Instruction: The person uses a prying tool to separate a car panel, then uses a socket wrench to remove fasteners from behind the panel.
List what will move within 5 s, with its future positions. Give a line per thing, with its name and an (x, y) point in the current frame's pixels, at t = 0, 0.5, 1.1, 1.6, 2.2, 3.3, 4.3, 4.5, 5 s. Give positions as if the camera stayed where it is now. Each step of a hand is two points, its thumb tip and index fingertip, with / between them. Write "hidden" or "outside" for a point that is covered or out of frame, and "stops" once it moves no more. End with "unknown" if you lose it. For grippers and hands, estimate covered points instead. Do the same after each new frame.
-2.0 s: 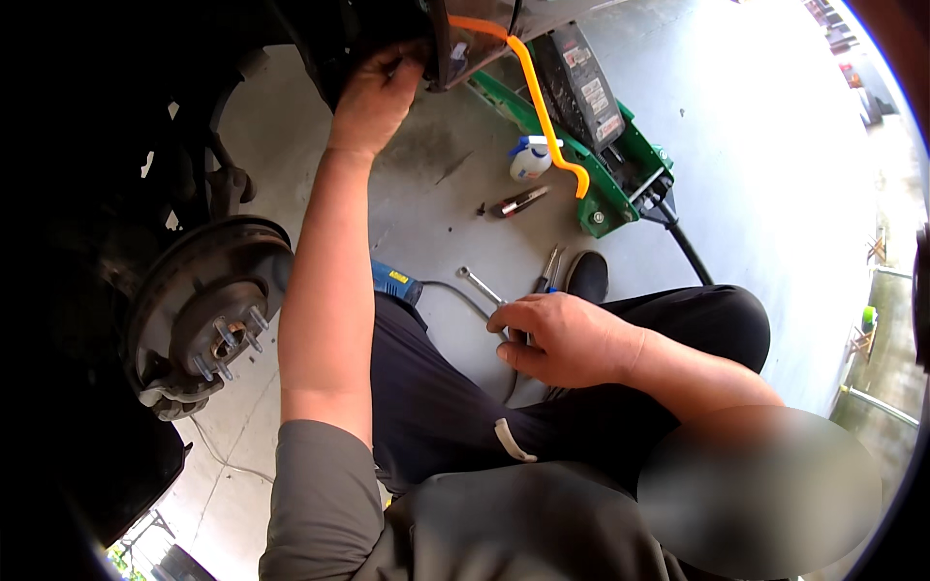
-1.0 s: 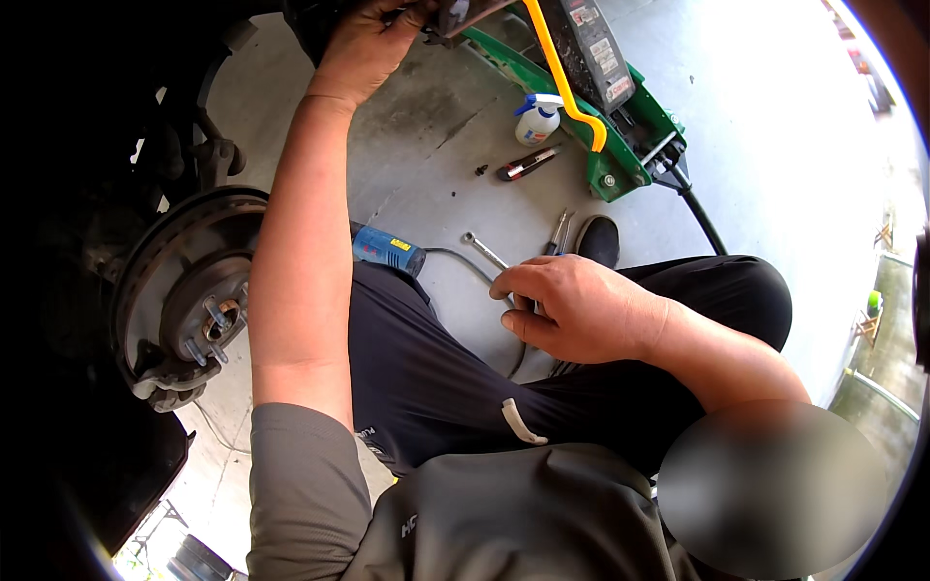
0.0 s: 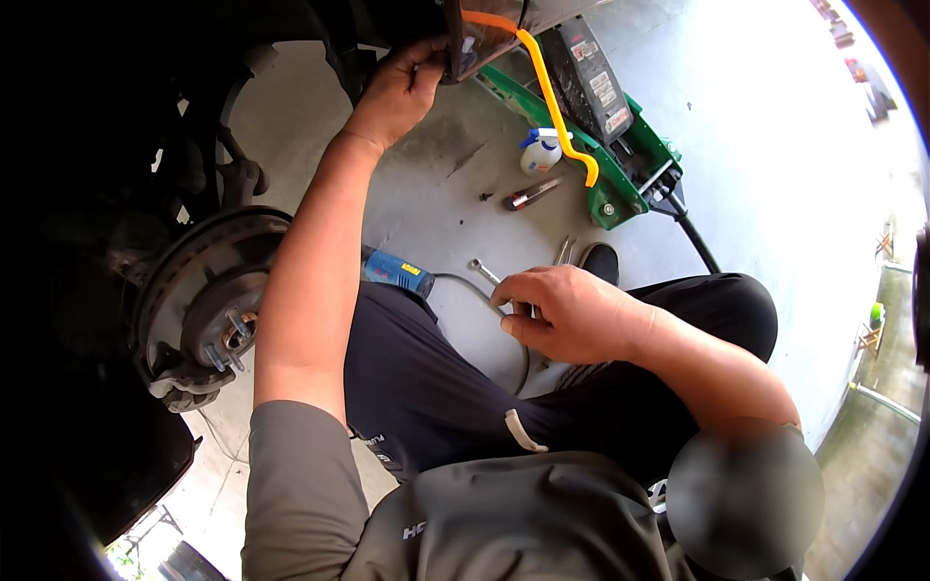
silver combination wrench: (491, 277) (491, 277) (491, 277) (491, 277) (491, 277) (491, 276) (416, 102) stops
left hand: (447, 55)/(457, 49) (450, 56)/(456, 47) (442, 55)/(440, 45) (439, 58)/(440, 44) (437, 57)/(451, 49) (441, 48)/(448, 38) (396, 39)/(431, 28) (409, 46)/(441, 36) (425, 43)/(442, 37)
right hand: (515, 327)/(511, 308) (511, 327)/(504, 308) (513, 334)/(510, 315) (516, 332)/(510, 311) (516, 330)/(509, 310) (510, 291)/(512, 284) (400, 94)/(389, 111) (404, 89)/(391, 105) (405, 86)/(388, 99)

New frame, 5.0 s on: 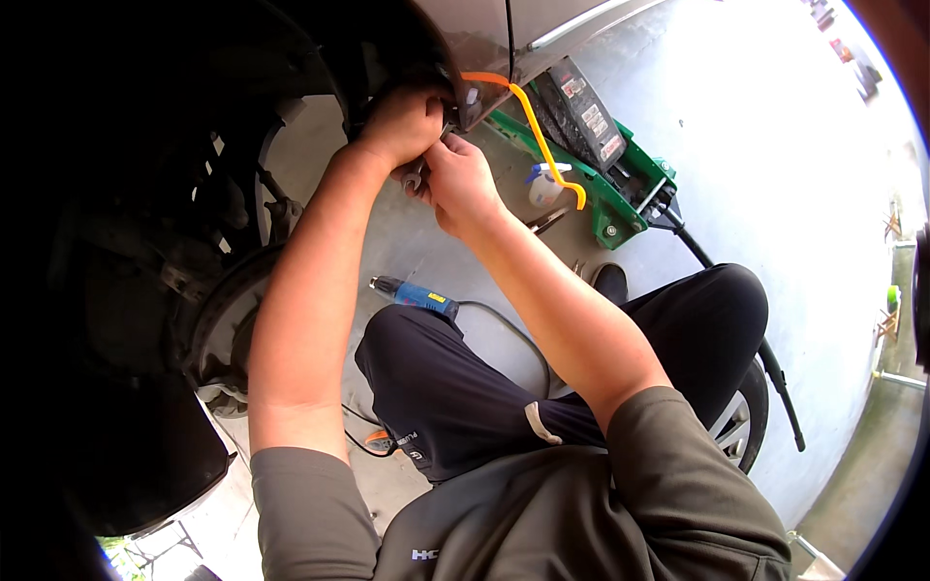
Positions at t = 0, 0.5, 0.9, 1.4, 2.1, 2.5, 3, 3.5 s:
silver combination wrench: (433, 150) (434, 142) (437, 143) (383, 183) (387, 183) (400, 145) (373, 156) (377, 157)
left hand: (437, 101)/(450, 94) (437, 97)/(446, 96) (434, 107)/(450, 99) (433, 117)/(447, 115) (434, 115)/(452, 113) (424, 111)/(439, 108) (399, 117)/(408, 120) (397, 114)/(399, 118)
right hand: (425, 139)/(412, 149) (424, 141)/(412, 153) (427, 151)/(414, 161) (397, 153)/(389, 162) (410, 137)/(384, 152) (435, 131)/(400, 141) (414, 133)/(393, 136) (420, 129)/(405, 128)

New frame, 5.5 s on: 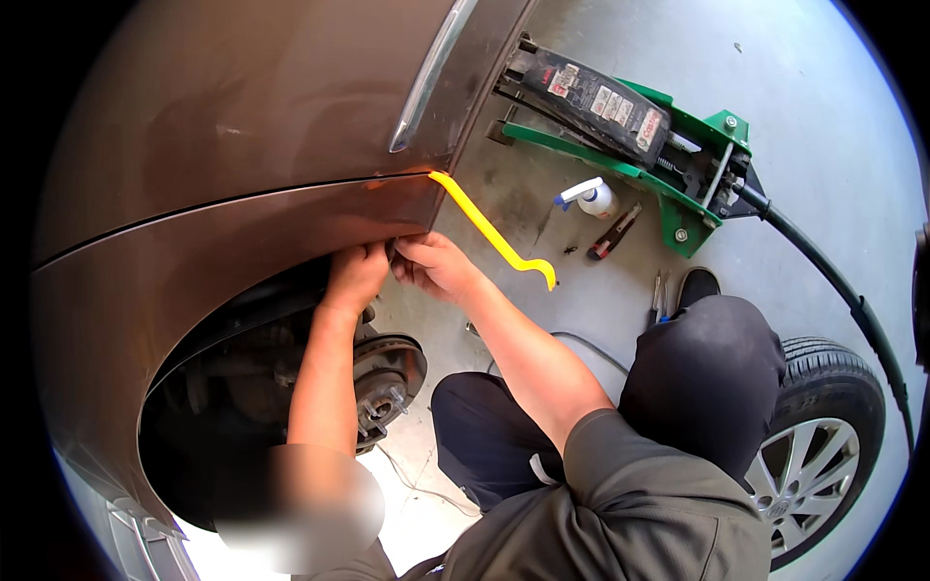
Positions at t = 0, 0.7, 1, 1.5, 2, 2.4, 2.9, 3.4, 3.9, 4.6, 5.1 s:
silver combination wrench: (391, 256) (420, 273) (413, 274) (389, 246) (394, 271) (402, 271) (412, 271) (420, 268) (428, 265) (418, 266) hidden
left hand: (380, 230)/(388, 227) (375, 229)/(384, 224) (375, 225)/(386, 221) (381, 226)/(392, 221) (377, 227)/(391, 223) (383, 224)/(392, 219) (383, 224)/(387, 220) (383, 216)/(384, 205) (388, 228)/(393, 218) (386, 225)/(386, 213) (382, 238)/(386, 232)
right hand: (403, 238)/(391, 234) (405, 248)/(395, 249) (403, 244)/(388, 244) (397, 239)/(388, 238) (398, 246)/(386, 245) (395, 240)/(383, 243) (413, 252)/(398, 250) (400, 239)/(389, 238) (411, 244)/(402, 246) (412, 248)/(402, 255) (392, 242)/(383, 241)

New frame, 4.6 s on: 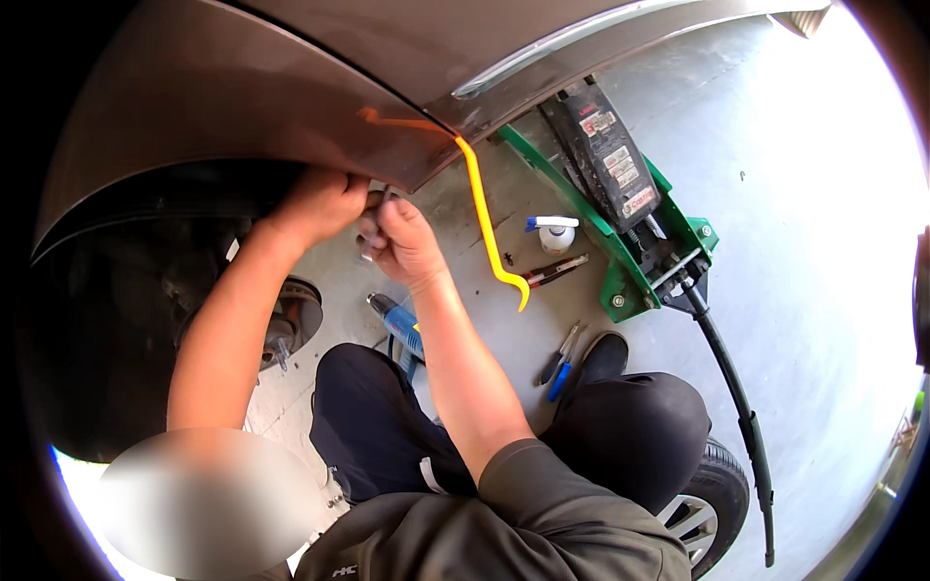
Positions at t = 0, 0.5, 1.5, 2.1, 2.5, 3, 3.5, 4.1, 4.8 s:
left hand: (369, 165)/(372, 152) (354, 176)/(359, 172) (349, 177)/(367, 171) (346, 176)/(364, 170) (350, 178)/(367, 171) (348, 182)/(365, 175) (344, 179)/(362, 172) (346, 177)/(359, 171) (356, 180)/(363, 174)
right hand: (381, 202)/(366, 205) (362, 186)/(352, 180) (367, 185)/(348, 188) (370, 206)/(352, 211) (374, 207)/(358, 208) (364, 185)/(351, 188) (376, 213)/(360, 217) (375, 203)/(351, 209) (368, 210)/(349, 208)

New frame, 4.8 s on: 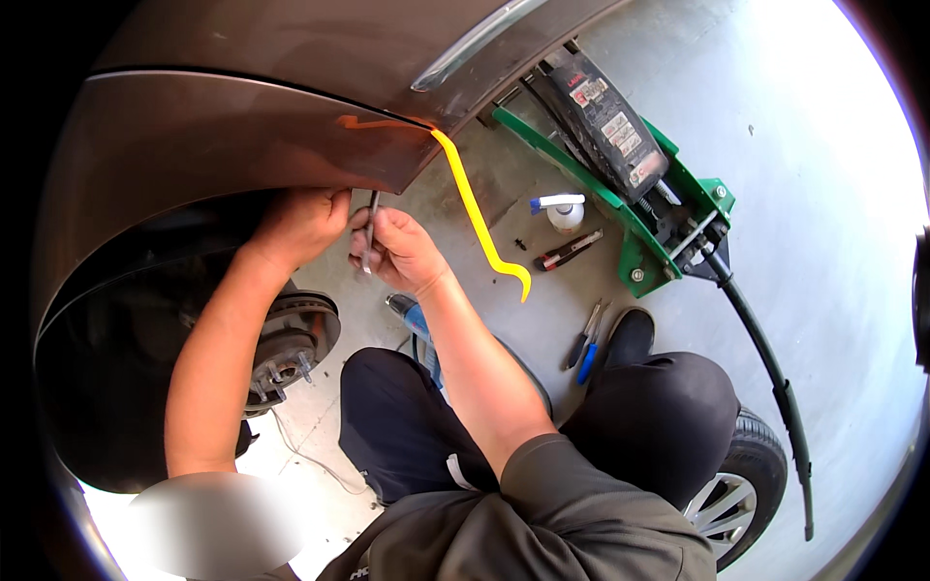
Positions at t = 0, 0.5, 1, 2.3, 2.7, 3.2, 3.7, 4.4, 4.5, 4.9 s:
silver combination wrench: (371, 232) (371, 233) (371, 233) (343, 228) (364, 233) (355, 234) (346, 235) (351, 198) (355, 234) (359, 228)
right hand: (363, 215)/(345, 216) (354, 190)/(339, 187) (368, 215)/(351, 209) (355, 202)/(342, 213) (361, 217)/(347, 217) (349, 191)/(334, 184) (354, 214)/(338, 220) (349, 200)/(333, 207) (347, 216)/(331, 227) (357, 208)/(336, 216)

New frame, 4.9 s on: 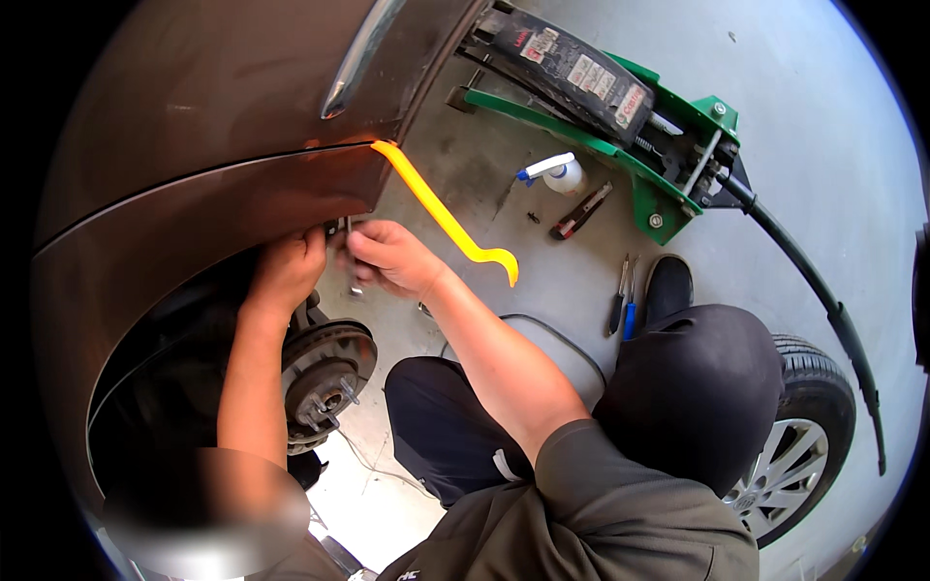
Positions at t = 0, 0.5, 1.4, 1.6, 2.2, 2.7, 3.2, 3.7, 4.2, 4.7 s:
silver combination wrench: (350, 256) (349, 251) (348, 241) (349, 257) hidden hidden (342, 260) (338, 252) (346, 239) (354, 228)
right hand: (341, 239)/(327, 252) (335, 223)/(327, 216) (345, 232)/(333, 234) (351, 227)/(339, 230) (341, 226)/(329, 228) (342, 228)/(326, 235) (343, 222)/(327, 224) (347, 244)/(328, 245) (340, 230)/(330, 239) (334, 228)/(328, 224)

